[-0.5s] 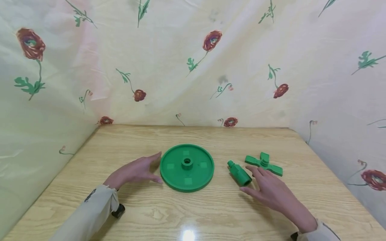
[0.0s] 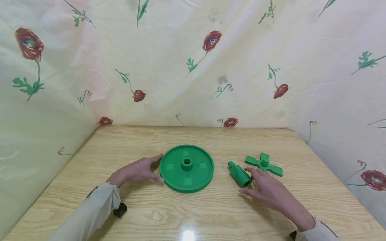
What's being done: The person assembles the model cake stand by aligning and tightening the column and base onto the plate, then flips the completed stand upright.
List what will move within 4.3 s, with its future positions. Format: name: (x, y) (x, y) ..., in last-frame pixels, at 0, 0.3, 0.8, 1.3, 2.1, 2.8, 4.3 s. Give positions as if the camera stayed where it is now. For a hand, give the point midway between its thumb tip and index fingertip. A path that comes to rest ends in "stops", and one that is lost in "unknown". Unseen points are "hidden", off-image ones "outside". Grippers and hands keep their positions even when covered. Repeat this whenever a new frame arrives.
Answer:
green cylindrical column: (239, 174) (239, 174) (239, 174) (239, 173) (225, 163) (202, 155) (187, 157)
right hand: (248, 181) (248, 181) (249, 180) (250, 179) (236, 163) (211, 152) (193, 150)

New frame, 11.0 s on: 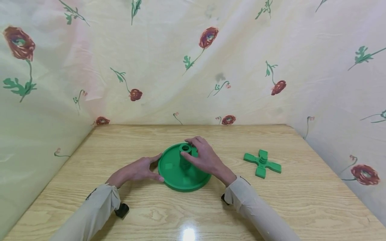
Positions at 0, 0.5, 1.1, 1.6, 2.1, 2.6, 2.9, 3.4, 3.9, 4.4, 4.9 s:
right hand: (190, 148) (190, 148) (190, 149) (189, 148) (190, 148) (190, 148) (190, 148) (190, 148) (190, 149) (209, 147) (260, 153)

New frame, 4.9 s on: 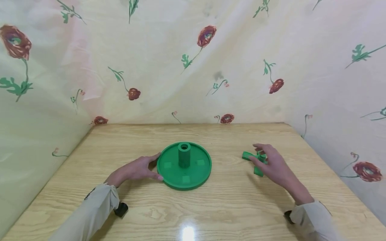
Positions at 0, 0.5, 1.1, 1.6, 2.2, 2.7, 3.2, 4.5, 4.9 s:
green cross-shaped base: (260, 159) (260, 159) (260, 159) (260, 160) (257, 159) (247, 153) (229, 148) (185, 138) (184, 141)
right hand: (258, 152) (280, 159) (282, 165) (281, 167) (278, 165) (269, 159) (251, 153) (208, 142) (207, 144)

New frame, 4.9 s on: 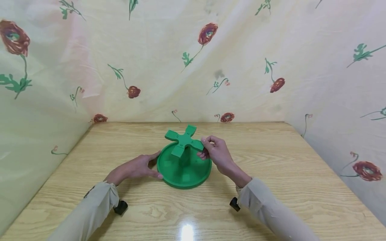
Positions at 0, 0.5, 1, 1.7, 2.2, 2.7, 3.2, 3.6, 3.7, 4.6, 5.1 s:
right hand: (207, 143) (202, 146) (203, 147) (201, 154) (208, 140) (206, 144) (204, 151) (209, 141) (208, 138) (207, 145) (205, 140)

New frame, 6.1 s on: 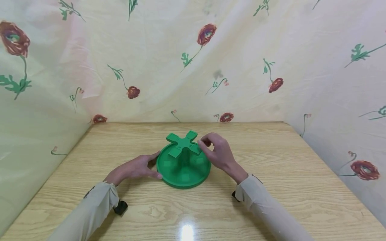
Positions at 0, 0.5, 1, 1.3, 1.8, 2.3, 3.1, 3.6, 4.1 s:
green round plate: (184, 167) (184, 167) (184, 167) (184, 167) (184, 167) (184, 167) (185, 149) (191, 135) (194, 146)
green cylindrical column: (184, 157) (184, 157) (184, 157) (184, 157) (184, 157) (184, 156) (184, 131) hidden hidden
green cross-shaped base: (184, 143) (184, 143) (183, 143) (184, 142) (184, 142) (184, 142) (183, 120) (177, 109) hidden
left hand: (168, 163) (168, 163) (168, 163) (167, 163) (167, 164) (168, 165) (166, 150) (169, 135) (172, 140)
right hand: (206, 144) (202, 153) (203, 150) (214, 154) (215, 165) (211, 164) (215, 145) (222, 132) (226, 138)

